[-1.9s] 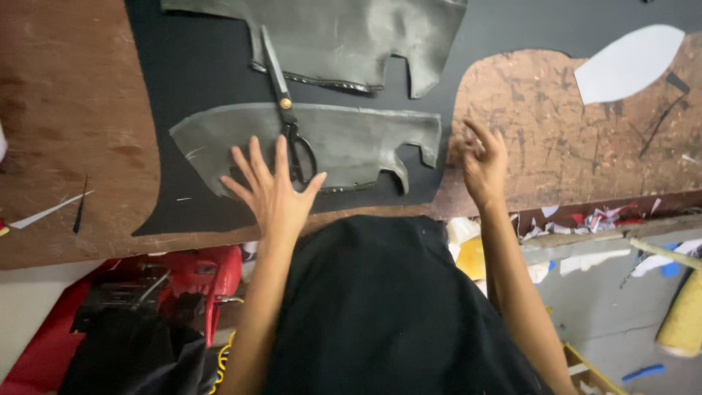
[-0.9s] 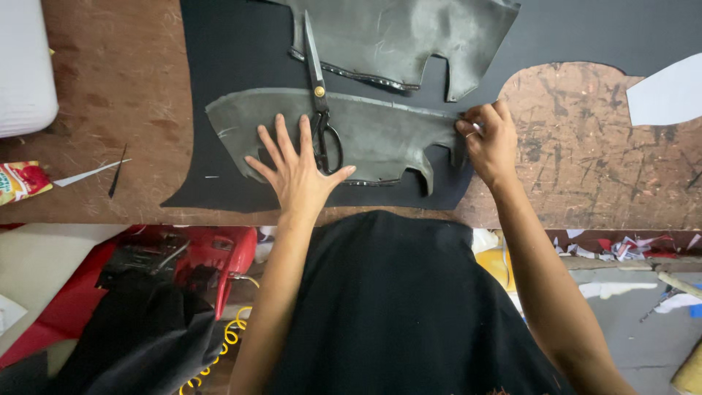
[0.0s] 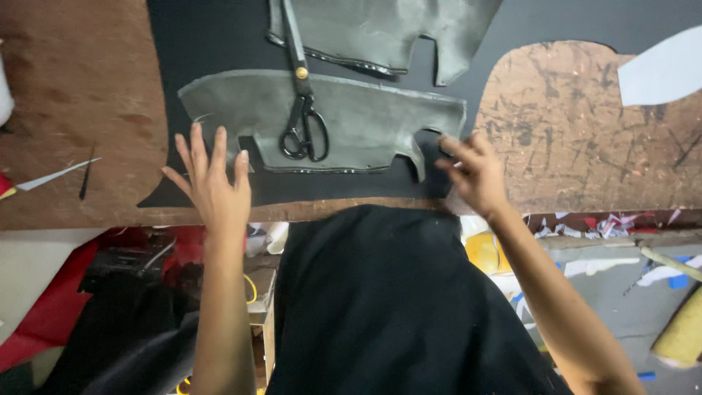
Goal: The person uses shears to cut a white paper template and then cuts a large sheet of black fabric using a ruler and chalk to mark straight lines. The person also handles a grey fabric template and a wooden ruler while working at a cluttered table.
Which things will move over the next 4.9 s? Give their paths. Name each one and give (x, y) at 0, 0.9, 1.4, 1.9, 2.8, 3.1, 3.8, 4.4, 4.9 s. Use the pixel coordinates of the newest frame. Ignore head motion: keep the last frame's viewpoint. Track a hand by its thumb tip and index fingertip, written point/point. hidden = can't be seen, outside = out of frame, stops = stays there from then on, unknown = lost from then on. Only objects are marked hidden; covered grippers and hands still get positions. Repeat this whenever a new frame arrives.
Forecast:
rusty brown wrench: hidden hidden hidden outside hidden hidden hidden (420, 109) (423, 110)
white chalk pencil: hidden hidden (495, 141) (488, 143) hidden hidden hidden (488, 106) (474, 150)
left hand: (253, 156)/(233, 131) (429, 165)/(434, 117) (281, 145)/(275, 129) (286, 129)/(285, 117) (398, 144)/(398, 121) (408, 154)/(414, 107) (408, 154)/(413, 106) (408, 157)/(394, 109) (342, 110)/(346, 91)
right hand: (441, 165)/(439, 138) (450, 156)/(462, 119) (474, 132)/(483, 105) (477, 137)/(485, 115) unknown

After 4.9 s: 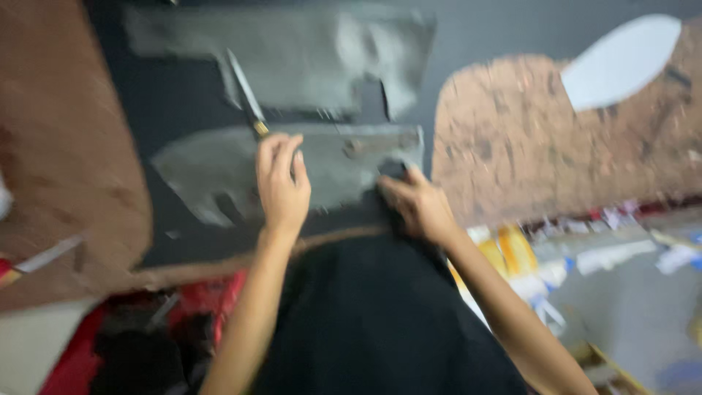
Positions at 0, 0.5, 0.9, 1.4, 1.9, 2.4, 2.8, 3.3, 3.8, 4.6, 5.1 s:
silver combination wrench: outside outside outside outside (423, 36) (365, 180) (356, 180) (344, 182) stops
white chalk pencil: (436, 172) (432, 210) hidden hidden hidden hidden (429, 199) (432, 206) (435, 213) (470, 175) hidden
left hand: (300, 158)/(300, 140) (298, 57)/(305, 33) outside outside outside (351, 188)/(373, 175) (333, 187)/(348, 171) (216, 220)/(203, 202) (170, 244)/(149, 232) (156, 294)/(124, 291) (163, 279)/(135, 274)
right hand: (401, 201)/(383, 178) (432, 208)/(426, 180) (483, 155)/(491, 131) (472, 165)/(482, 136) (482, 155)/(491, 131) (486, 150)/(493, 131) (430, 192)/(425, 176) (398, 219)/(391, 200) (425, 199)/(425, 189) (465, 162)/(467, 155) (473, 136)/(473, 127)

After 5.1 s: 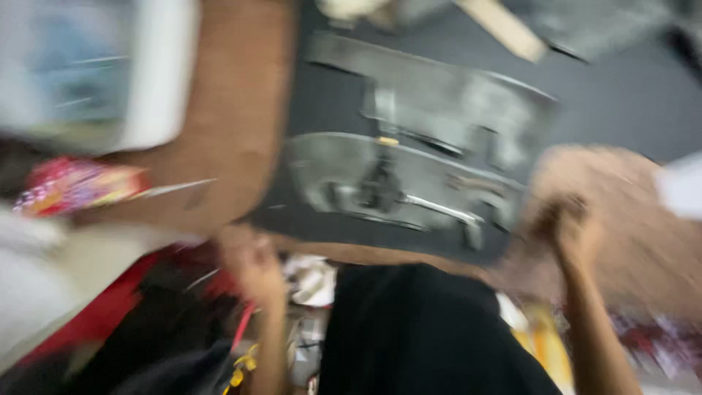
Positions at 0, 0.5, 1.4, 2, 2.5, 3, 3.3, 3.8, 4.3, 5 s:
wooden ruler: (499, 24) (499, 24) (517, 30) (406, 259) (386, 247) (400, 248) (402, 249) (399, 248) (398, 246) (389, 247)
white chalk pencil: hidden hidden (591, 76) (515, 275) (493, 275) (507, 286) (509, 285) (510, 288) (513, 289) (550, 279)
left hand: (259, 238)/(240, 225) (311, 184)/(299, 166) (284, 282)/(266, 270) (289, 248)/(291, 231) (292, 225)/(276, 216) (297, 237)/(285, 224) (299, 240)/(287, 226) (296, 240)/(286, 230) (296, 242)/(283, 230) (360, 253)/(308, 236)
right hand: (565, 207)/(565, 200) (553, 208)/(560, 203) (582, 91)/(583, 85) (513, 284)/(501, 271) (477, 280)/(484, 257) (485, 279)/(497, 261) (487, 279)/(498, 261) (485, 280)/(499, 261) (488, 282)/(501, 261) (542, 280)/(538, 278)

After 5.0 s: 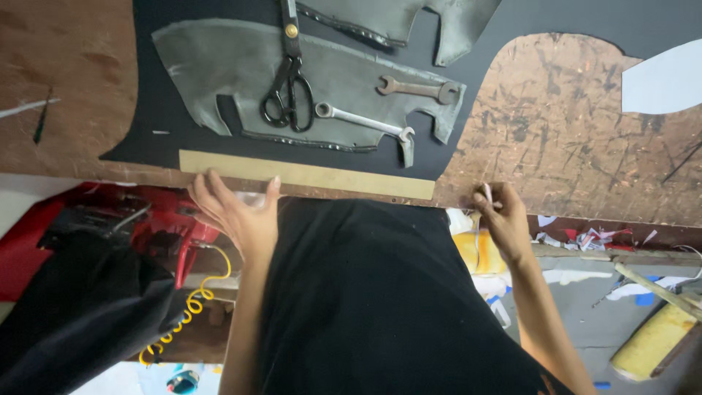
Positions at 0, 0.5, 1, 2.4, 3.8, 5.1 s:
wooden ruler: (307, 176) (313, 176) (285, 183) (304, 175) (496, 108) (478, 97)
white chalk pencil: (488, 194) (429, 161) (197, 148) (460, 163) (466, 201) (459, 218)
left hand: (280, 183)/(209, 169) (283, 181)/(211, 169) (283, 184)/(213, 172) (256, 180)/(196, 168) (479, 27)/outside (487, 54)/(516, 27)
right hand: (480, 196)/(477, 193) (440, 175)/(429, 162) (218, 149)/(199, 142) (461, 195)/(448, 175) (453, 212)/(456, 207) (420, 221)/(448, 214)

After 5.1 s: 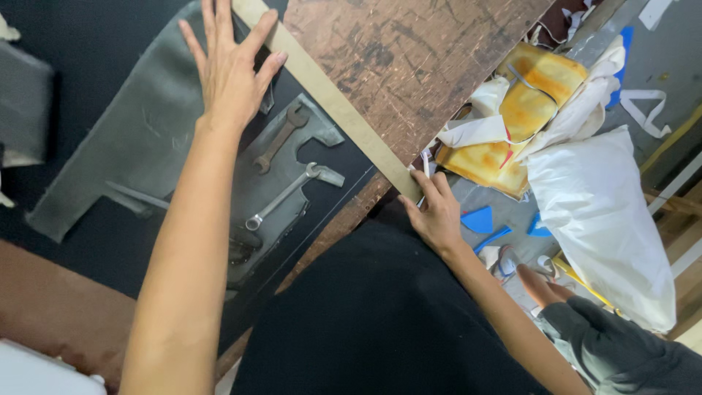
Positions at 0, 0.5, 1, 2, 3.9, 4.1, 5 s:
wooden ruler: (318, 88) (319, 87) (320, 87) (307, 71) (334, 86) (359, 59) (205, 81)
white chalk pencil: (426, 163) (428, 163) (428, 164) (364, 145) (431, 143) (441, 127) (306, 152)
left hand: (284, 59)/(273, 18) (288, 62)/(269, 14) (287, 61)/(268, 7) (285, 62)/(268, 9) (136, 112)/(120, 104) (57, 285)/(22, 280) (230, 392)/(211, 392)
right hand: (401, 199)/(413, 172) (404, 196)/(415, 169) (403, 198)/(416, 170) (369, 158)/(368, 143) (406, 184)/(414, 153) (419, 171)/(431, 141) (313, 194)/(310, 172)

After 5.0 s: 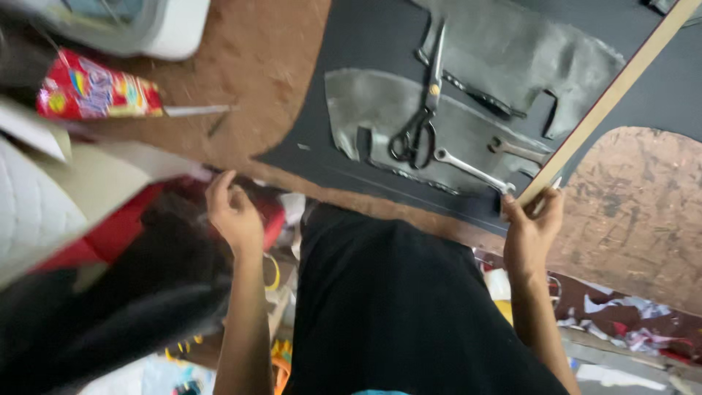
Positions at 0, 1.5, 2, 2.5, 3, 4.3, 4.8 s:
wooden ruler: (614, 93) (313, 79) (311, 83) (312, 84) (311, 78) (309, 78) (311, 71)
white chalk pencil: (556, 184) (303, 189) (302, 187) (305, 189) (305, 185) (313, 109) (332, 47)
left hand: (238, 191)/(234, 172) (306, 75)/(313, 50) (306, 72)/(313, 48) (305, 74)/(313, 48) (305, 74)/(317, 53) (296, 121)/(315, 51) (294, 121)/(315, 51)
right hand: (505, 200)/(529, 192) (265, 202)/(297, 177) (264, 203)/(296, 175) (266, 202)/(299, 178) (265, 199)/(298, 174) (313, 124)/(319, 112) (335, 71)/(337, 54)

